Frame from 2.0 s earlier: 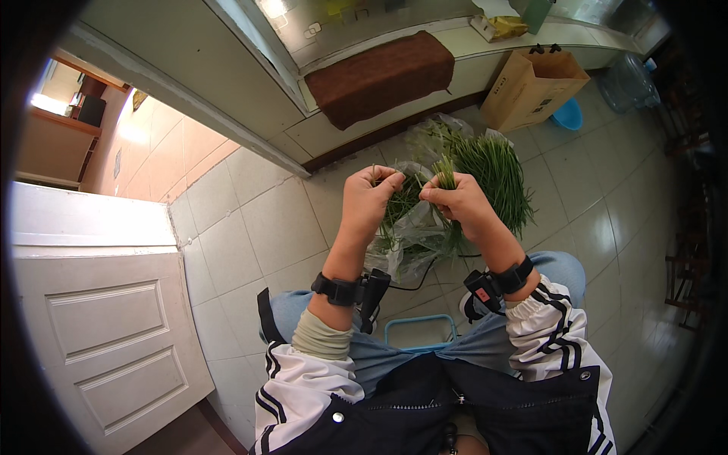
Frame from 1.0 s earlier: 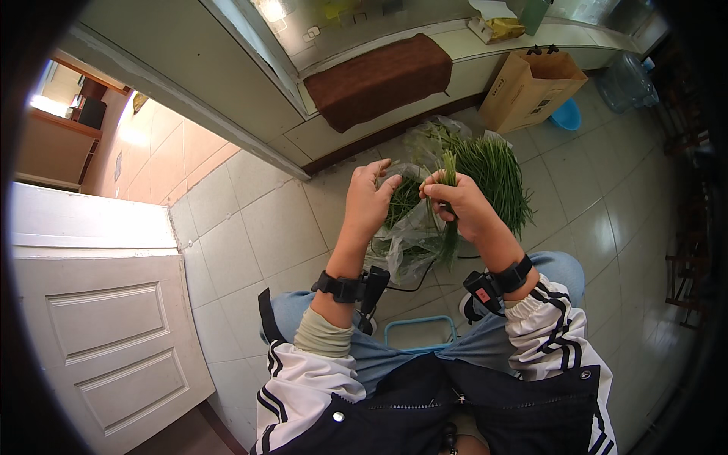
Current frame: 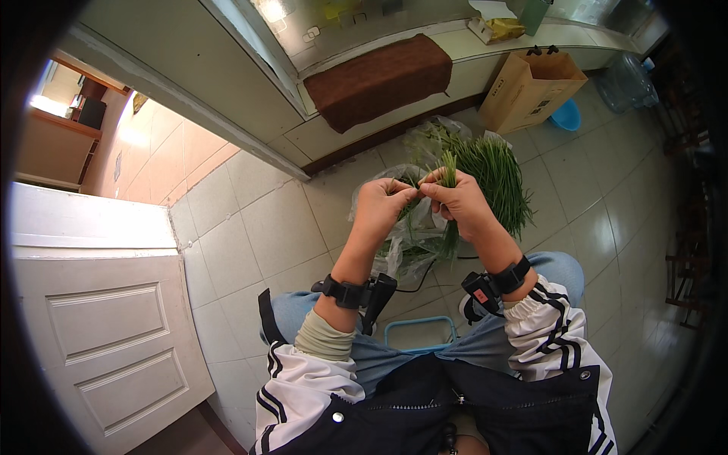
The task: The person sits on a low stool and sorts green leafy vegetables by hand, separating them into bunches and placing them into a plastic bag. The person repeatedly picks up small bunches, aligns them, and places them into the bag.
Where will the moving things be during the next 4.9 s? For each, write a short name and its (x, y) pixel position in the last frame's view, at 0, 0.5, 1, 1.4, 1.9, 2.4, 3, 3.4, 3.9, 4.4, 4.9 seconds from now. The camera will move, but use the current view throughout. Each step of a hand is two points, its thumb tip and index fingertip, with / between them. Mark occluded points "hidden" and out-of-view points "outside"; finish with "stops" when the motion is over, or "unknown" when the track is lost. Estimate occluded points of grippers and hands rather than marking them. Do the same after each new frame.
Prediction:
bunch of green chives: (450, 196) (457, 193) (469, 193) (460, 193) (458, 191) (467, 189) (472, 188) (456, 186) (444, 184) stops
left hand: (414, 191)/(411, 192) (381, 180)/(375, 182) (381, 186)/(378, 183) (391, 184)/(390, 184) (394, 209)/(392, 203) (408, 211)/(406, 205) (392, 192)/(388, 195) (392, 189)/(383, 184) (415, 201)/(410, 198) stops
right hand: (424, 186)/(428, 184) (437, 179)/(437, 178) (465, 170)/(465, 173) (457, 167)/(455, 171) (458, 161)/(457, 164) (470, 156)/(467, 159) (488, 152)/(485, 152) (475, 150)/(468, 148) (462, 152)/(458, 151) (459, 154)/(453, 151) (452, 158)/(446, 155)

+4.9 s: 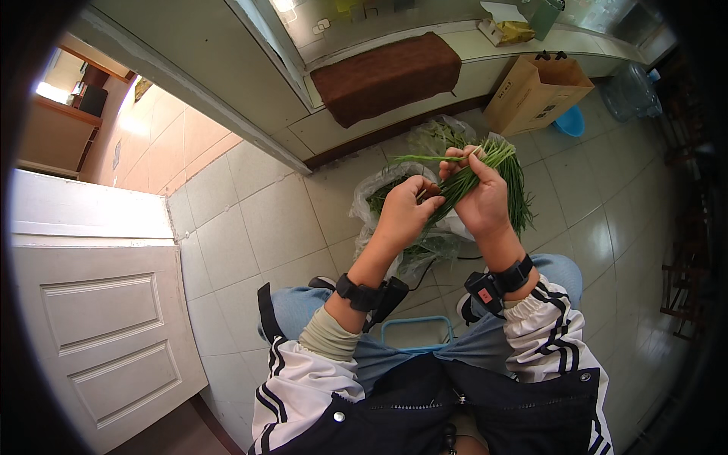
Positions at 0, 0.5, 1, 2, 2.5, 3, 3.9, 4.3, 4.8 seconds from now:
bunch of green chives: (463, 182) (459, 185) (461, 185) (454, 189) (455, 191) (478, 187) (487, 191) (450, 193) (449, 193)
left hand: (440, 198)/(433, 193) (441, 195)/(438, 192) (431, 187)/(429, 187) (438, 196)/(439, 185) (440, 197)/(439, 187) (382, 169)/(378, 168) (402, 183)/(395, 174) (392, 154)/(420, 174) (401, 158)/(434, 174)
right hand: (475, 155)/(468, 151) (467, 158)/(463, 157) (481, 154)/(476, 153) (463, 160)/(456, 161) (459, 164)/(452, 164) (501, 152)/(495, 155) (518, 149)/(514, 153) (427, 191)/(427, 186) (424, 195)/(423, 185)

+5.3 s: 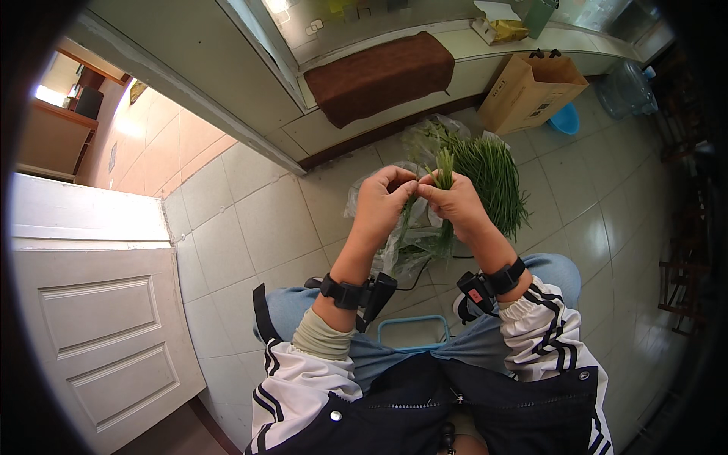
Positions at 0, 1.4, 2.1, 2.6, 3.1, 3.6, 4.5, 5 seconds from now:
bunch of green chives: (445, 191) (457, 196) (458, 193) (461, 196) (453, 195) stops
left hand: (413, 182)/(413, 183) (399, 178)/(398, 174) (423, 200)/(418, 197) (401, 192)/(393, 191) (423, 190)/(417, 187) (420, 190)/(416, 187) (417, 191)/(415, 188) (401, 171)/(398, 168)
right hand: (420, 186)/(424, 184) (437, 193)/(437, 190) (436, 182)/(437, 180) (445, 174)/(444, 173) (433, 182)/(432, 181) (431, 188)/(435, 183) (431, 195)/(438, 190) (432, 197)/(438, 192)

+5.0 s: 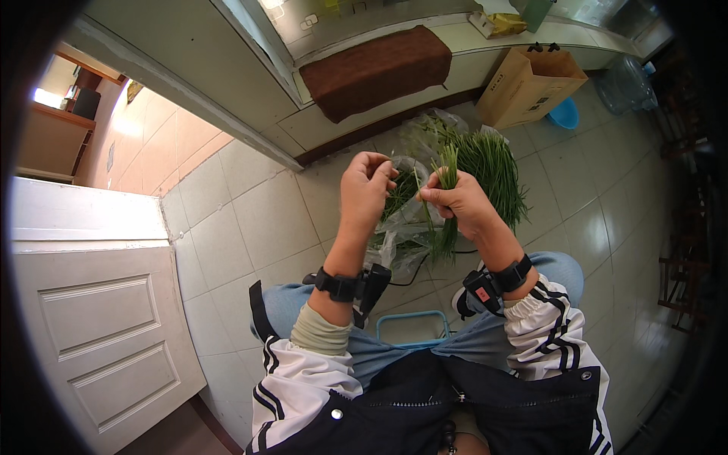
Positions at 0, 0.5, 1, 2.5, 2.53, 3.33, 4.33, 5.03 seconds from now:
bunch of green chives: (449, 191) (443, 191) (454, 192) (462, 192) (463, 192) (495, 178) (512, 184) (502, 187)
left hand: (392, 164)/(390, 162) (410, 180)/(406, 183) (396, 164)/(393, 164) (416, 178)/(415, 178) (412, 175)/(410, 176) (376, 184)/(373, 177) (384, 178)/(378, 173) (380, 186)/(379, 187)
right hand: (424, 191)/(431, 186) (415, 196)/(422, 189) (431, 185)/(431, 186) (448, 167)/(444, 169) (450, 166)/(447, 168) (526, 140)/(520, 140) (560, 141)/(562, 144) (558, 148)/(559, 153)

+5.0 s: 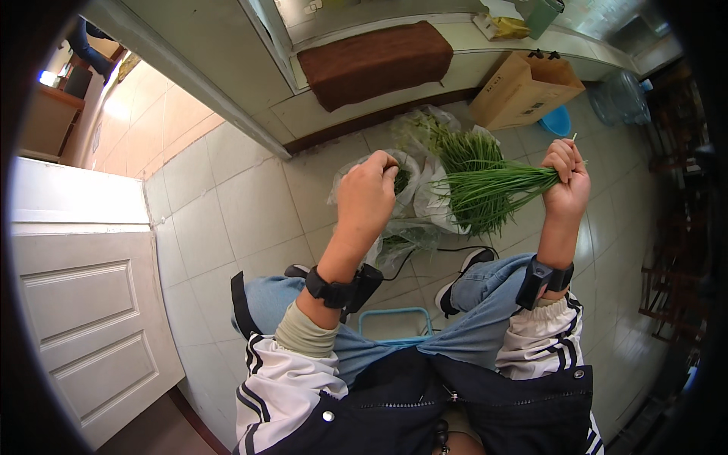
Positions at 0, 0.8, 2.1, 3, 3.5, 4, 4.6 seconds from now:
bunch of green chives: (518, 179) (505, 181) stops
left hand: (393, 167)/(390, 168) (404, 208)/(399, 202) (373, 185)/(371, 185) (389, 177)/(389, 179) (376, 181)/(367, 181) (398, 209)/(399, 196) (392, 189)/(392, 189)
right hand: (575, 144)/(576, 149) (558, 165)/(563, 173) (547, 165)/(552, 171) (548, 163)/(553, 170) (548, 165)/(553, 169) (547, 165)/(552, 174) (549, 166)/(553, 177)

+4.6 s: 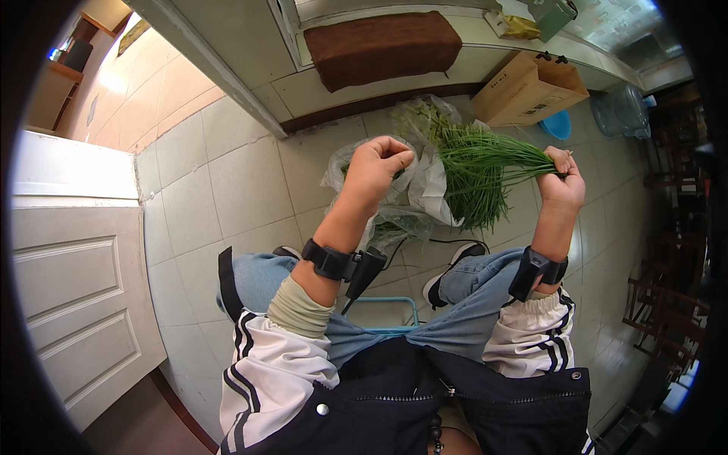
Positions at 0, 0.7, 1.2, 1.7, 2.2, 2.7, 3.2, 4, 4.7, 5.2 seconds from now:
bunch of green chives: (519, 159) (518, 159) (461, 171) (461, 194) (466, 199) (464, 202) (496, 177) (450, 183) (455, 179) (456, 184)
left hand: (410, 156)/(409, 156) (402, 143)/(387, 134) (448, 195)/(447, 186) (444, 184)/(466, 204) (445, 193)/(476, 214) (445, 198)/(473, 221) (460, 224)/(469, 226) (452, 164)/(450, 160) (432, 149)/(425, 123) (422, 155)/(418, 144)
right hand: (566, 152)/(569, 162) (556, 144)/(553, 139) (472, 141)/(468, 146) (478, 143)/(471, 143) (488, 144)/(484, 145) (497, 147)/(494, 147) (529, 132)/(516, 121) (434, 187)/(433, 192) (447, 169)/(434, 185) (447, 176)/(437, 190)

